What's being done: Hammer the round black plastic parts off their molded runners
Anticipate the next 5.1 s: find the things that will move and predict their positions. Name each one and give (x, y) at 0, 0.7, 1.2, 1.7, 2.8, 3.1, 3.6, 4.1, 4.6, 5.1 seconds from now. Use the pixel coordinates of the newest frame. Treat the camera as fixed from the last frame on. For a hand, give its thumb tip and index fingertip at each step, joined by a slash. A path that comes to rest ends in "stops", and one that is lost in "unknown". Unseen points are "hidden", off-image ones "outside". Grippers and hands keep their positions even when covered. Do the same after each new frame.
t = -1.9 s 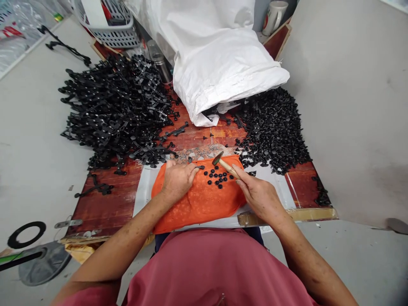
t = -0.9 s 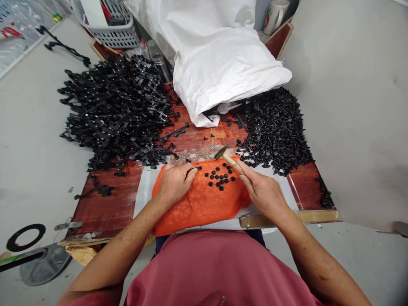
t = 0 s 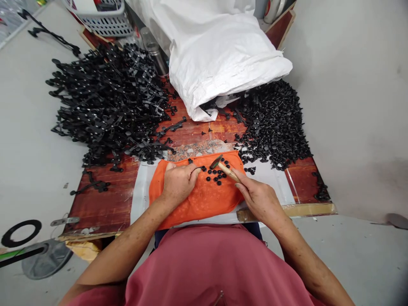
small hammer with wooden handle: (229, 173) (221, 170) (219, 172) (238, 167) (235, 176) (234, 176) (230, 174) (224, 177) (241, 175) (245, 179)
black plastic runner: (199, 169) (200, 170) (186, 183) (186, 159) (201, 184) (202, 184) (202, 183) (202, 182) (196, 181) (200, 191)
left hand: (199, 170)/(195, 175) (200, 172)/(196, 177) (183, 178)/(196, 182) (185, 163)/(187, 155) (202, 165)/(202, 166) (202, 164)/(202, 165) (203, 164)/(201, 164) (202, 165)/(200, 164) (198, 160)/(199, 165) (200, 178)/(200, 182)
right hand: (240, 185)/(232, 169) (233, 186)/(223, 168) (230, 183)/(220, 168) (248, 180)/(241, 163) (245, 189)/(238, 173) (244, 189)/(238, 173) (243, 189)/(235, 171) (239, 191)/(231, 173) (250, 191)/(246, 173) (251, 194)/(248, 177)

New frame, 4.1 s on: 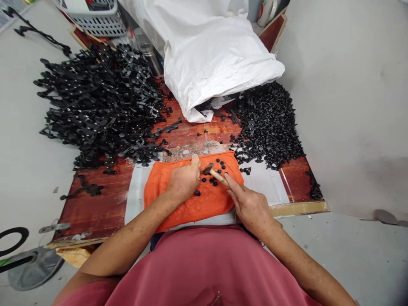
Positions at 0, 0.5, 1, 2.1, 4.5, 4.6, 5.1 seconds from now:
small hammer with wooden handle: (220, 178) (237, 176) (241, 180) (217, 185) (256, 180) stops
black plastic runner: (198, 184) (192, 182) (195, 193) (198, 192) hidden hidden hidden
left hand: (198, 167)/(196, 165) (194, 161)/(195, 166) (196, 179)/(196, 184) (197, 182)/(198, 181) (150, 142)/(150, 145) (156, 145)/(157, 147) (146, 147)/(148, 153)
right hand: (235, 192)/(227, 174) (245, 191)/(241, 173) (247, 194)/(243, 178) (233, 198)/(224, 180) (257, 190)/(254, 179) stops

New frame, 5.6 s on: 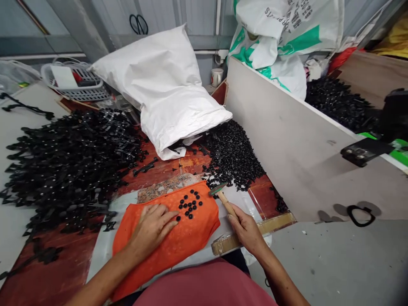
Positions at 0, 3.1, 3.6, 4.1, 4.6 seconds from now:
small hammer with wooden handle: (228, 205) (228, 203) (191, 218) (193, 218) (193, 233)
black plastic runner: (174, 218) (174, 222) (172, 224) (158, 227) (165, 221)
left hand: (175, 218)/(178, 215) (172, 222)/(172, 233) (171, 223)/(173, 232) (163, 229)/(159, 213) (162, 222)/(166, 220)
right hand: (230, 216)/(224, 202) (231, 215)/(228, 202) (205, 230)/(197, 213) (207, 231)/(198, 213) (206, 243)/(194, 225)

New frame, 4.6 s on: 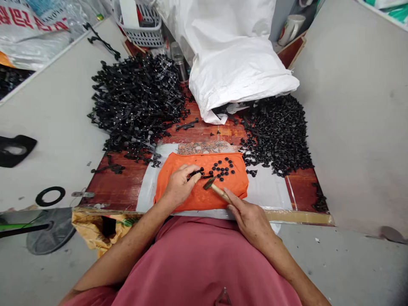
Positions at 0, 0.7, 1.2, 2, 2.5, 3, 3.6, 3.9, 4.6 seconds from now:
small hammer with wooden handle: (221, 193) (219, 188) (252, 195) (244, 185) (234, 180) (236, 179) (248, 188) (249, 188) (235, 187)
black plastic runner: (200, 175) (208, 179) (214, 181) (215, 183) (215, 183) (215, 184) (219, 188) stops
left hand: (198, 174)/(200, 174) (214, 179)/(219, 176) (213, 172)/(212, 177) (214, 174)/(214, 177) (213, 175)/(214, 175) (213, 176)/(214, 176) (216, 180)/(216, 180) stops
right hand: (231, 205)/(224, 188) (221, 200)/(218, 198) (257, 209)/(254, 195) (254, 202)/(249, 183) (245, 195)/(240, 178) (246, 194)/(241, 176) (255, 206)/(253, 189) (255, 205)/(253, 188) (248, 204)/(243, 185)

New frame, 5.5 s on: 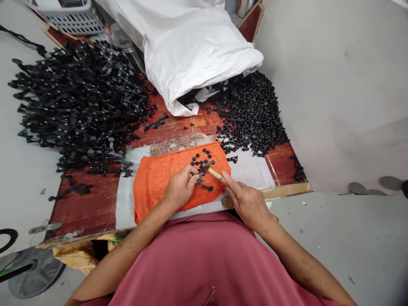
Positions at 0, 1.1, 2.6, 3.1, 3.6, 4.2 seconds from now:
small hammer with wooden handle: (217, 176) (217, 169) (213, 174) (226, 169) (232, 174) (239, 173)
black plastic runner: (201, 183) (184, 176) (193, 179) (187, 177) hidden hidden
left hand: (197, 175)/(197, 176) (183, 173)/(187, 174) (193, 172)/(190, 179) (182, 168)/(182, 175) unknown
right hand: (231, 190)/(223, 173) (209, 188)/(208, 182) (229, 188)/(221, 171) (235, 186)/(230, 166) (240, 186)/(235, 171) (245, 184)/(238, 171)

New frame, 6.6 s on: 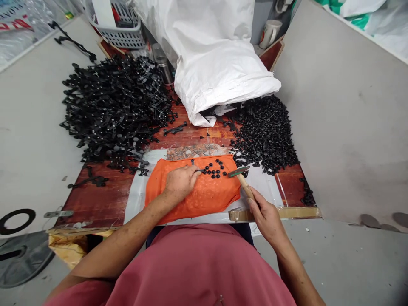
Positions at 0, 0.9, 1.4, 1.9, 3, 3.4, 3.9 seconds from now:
small hammer with wooden handle: hidden (218, 177) (236, 173) (237, 190) (220, 173) (222, 167) (223, 165)
black plastic runner: (198, 169) (196, 170) (196, 174) (197, 177) (201, 175) stops

